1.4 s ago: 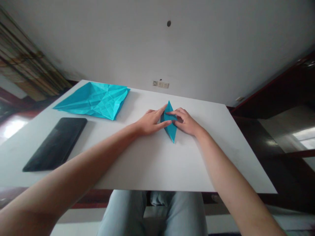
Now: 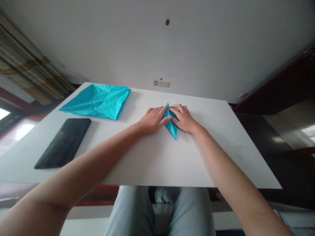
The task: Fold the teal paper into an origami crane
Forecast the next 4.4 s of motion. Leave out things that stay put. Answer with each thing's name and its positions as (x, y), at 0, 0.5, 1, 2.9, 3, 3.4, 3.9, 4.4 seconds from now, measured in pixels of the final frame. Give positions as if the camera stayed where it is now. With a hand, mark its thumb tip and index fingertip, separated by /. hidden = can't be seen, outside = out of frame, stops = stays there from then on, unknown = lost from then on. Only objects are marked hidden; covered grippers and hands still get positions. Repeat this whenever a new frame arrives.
left hand: (170, 117)/(166, 106) (168, 123)/(167, 110) (167, 122)/(165, 110) (165, 116)/(167, 112) (163, 116)/(166, 107) (169, 121)/(167, 116) (168, 122)/(171, 118) (170, 123)/(169, 118)
right hand: (170, 118)/(165, 110) (173, 114)/(170, 108) (173, 118)/(175, 113) (176, 108)/(176, 117) (175, 110)/(174, 113) (171, 115)/(177, 120) (174, 120)/(176, 119) (169, 120)/(175, 118)

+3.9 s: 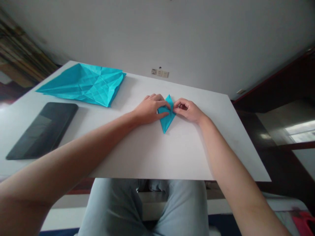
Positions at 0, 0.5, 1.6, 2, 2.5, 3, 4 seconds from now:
folded teal origami paper: (166, 113) (166, 113) (167, 113) (167, 113) (167, 107) (168, 107) (168, 110)
left hand: (167, 113)/(169, 109) (169, 114)/(167, 109) (170, 120)/(173, 110) (168, 119)/(173, 111) (162, 114)/(164, 100) (164, 110)/(165, 101) (165, 109)/(170, 108)
right hand: (173, 111)/(175, 110) (167, 111)/(174, 109) (170, 108)/(171, 106) (169, 108)/(171, 106) (173, 107)/(171, 100) (170, 109)/(169, 103) (168, 109)/(169, 105)

